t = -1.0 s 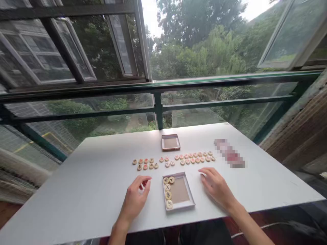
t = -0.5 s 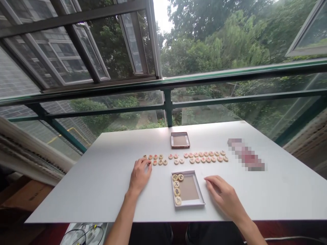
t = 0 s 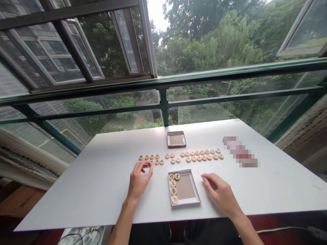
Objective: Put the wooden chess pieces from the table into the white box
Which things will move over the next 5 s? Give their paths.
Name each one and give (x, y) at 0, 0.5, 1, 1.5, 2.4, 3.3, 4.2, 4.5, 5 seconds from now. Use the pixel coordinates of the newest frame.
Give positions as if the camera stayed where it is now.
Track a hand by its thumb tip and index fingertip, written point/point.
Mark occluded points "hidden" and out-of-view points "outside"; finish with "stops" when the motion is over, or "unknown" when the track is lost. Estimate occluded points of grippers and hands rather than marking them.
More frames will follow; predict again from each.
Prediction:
round wooden chess piece with black character: (146, 169) (182, 180) (193, 173) (197, 175) (197, 179) (186, 175) (184, 178) (184, 176) (183, 175)
left hand: (152, 167)/(151, 163) (185, 185)/(184, 176) (174, 182)/(175, 176) (169, 184)/(171, 178) stops
right hand: (205, 179)/(201, 177) (191, 183)/(187, 176) (195, 174)/(191, 170) (198, 178)/(194, 171) (199, 177)/(195, 178) (187, 175)/(184, 175) (187, 180)/(185, 179) (186, 179)/(184, 180) (186, 177)/(184, 179)

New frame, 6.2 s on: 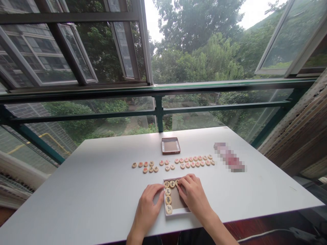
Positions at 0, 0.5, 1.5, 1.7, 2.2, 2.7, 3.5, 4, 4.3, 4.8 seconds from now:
round wooden chess piece with black character: (213, 162) (213, 162) (213, 162) (213, 162) (213, 162) (212, 174) (190, 175) (192, 178) stops
right hand: (180, 185)/(179, 187) (181, 185)/(180, 188) (205, 174)/(203, 172) (215, 169)/(214, 164) (215, 170)/(212, 164) (212, 177)/(212, 175) (190, 179)/(187, 173) (190, 180)/(188, 175) (191, 180)/(189, 176) (191, 180)/(189, 173)

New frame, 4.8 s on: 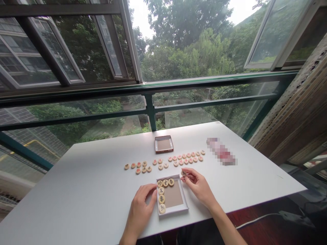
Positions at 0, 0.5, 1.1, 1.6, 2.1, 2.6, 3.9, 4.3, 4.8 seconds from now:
right hand: (184, 177)/(182, 170) (185, 174)/(182, 169) (184, 174)/(185, 172) (187, 171)/(185, 170) (183, 175)/(184, 172) (186, 172)/(183, 171) (183, 176)/(184, 174) (181, 179)/(181, 177) (185, 177)/(179, 176)

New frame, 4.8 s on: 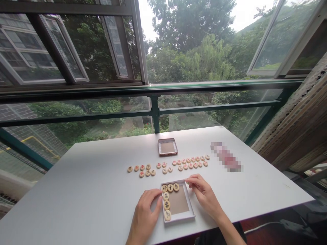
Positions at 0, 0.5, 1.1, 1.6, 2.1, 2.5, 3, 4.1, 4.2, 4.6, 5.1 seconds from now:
round wooden chess piece with black character: (188, 183) (185, 183) (182, 185) stops
round wooden chess piece with black character: (148, 174) (148, 174) (148, 174) (148, 174) (148, 174) (148, 174) (148, 174) (148, 173) (148, 173) (147, 179) (147, 186)
left hand: (161, 198)/(163, 194) (161, 198)/(163, 194) (162, 199)/(165, 196) (162, 199)/(165, 196) (162, 199)/(165, 196) (162, 199)/(165, 196) (162, 198)/(165, 195) (154, 183)/(151, 171) (155, 184)/(151, 173) (150, 201)/(150, 187) (149, 188)/(148, 184)
right hand: (191, 183)/(185, 182) (187, 186)/(183, 183) (184, 188)/(180, 187) (184, 186)/(181, 187) (183, 187)/(183, 187) (181, 188)/(182, 188) (184, 185)/(183, 188) (192, 183)/(190, 186) stops

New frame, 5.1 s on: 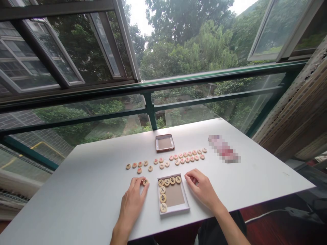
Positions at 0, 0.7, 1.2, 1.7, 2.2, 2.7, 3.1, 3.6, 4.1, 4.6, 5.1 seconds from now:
round wooden chess piece with black character: (145, 182) (160, 171) (164, 157) (166, 162) stops
left hand: (146, 183)/(146, 180) (162, 174)/(162, 169) (167, 158)/(165, 155) (166, 161)/(167, 161) (167, 162)/(166, 162) (165, 161)/(167, 161) (167, 163)/(166, 164) (166, 164)/(167, 162) stops
right hand: (188, 176)/(186, 180) (185, 171)/(184, 175) (169, 157)/(166, 155) (167, 167)/(165, 160) (169, 167)/(165, 162) stops

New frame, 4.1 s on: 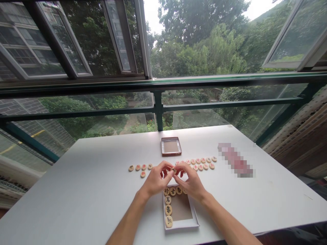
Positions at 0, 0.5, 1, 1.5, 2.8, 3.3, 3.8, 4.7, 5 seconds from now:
round wooden chess piece with black character: (174, 169) (173, 170) (173, 171) (174, 176) (174, 201) stops
left hand: (174, 172)/(174, 169) (172, 169)/(175, 169) (173, 172)/(177, 169) (171, 177)/(172, 176) (174, 189)/(172, 187) (174, 189)/(172, 187) (174, 186)/(172, 188) (161, 165)/(162, 166) (162, 165)/(162, 167)
right hand: (175, 174)/(174, 170) (175, 175)/(174, 170) (176, 173)/(175, 171) (177, 176)/(175, 175) (177, 198)/(179, 203) (178, 203)/(180, 208) (179, 201)/(180, 206) (189, 162)/(189, 164) (191, 163)/(190, 165)

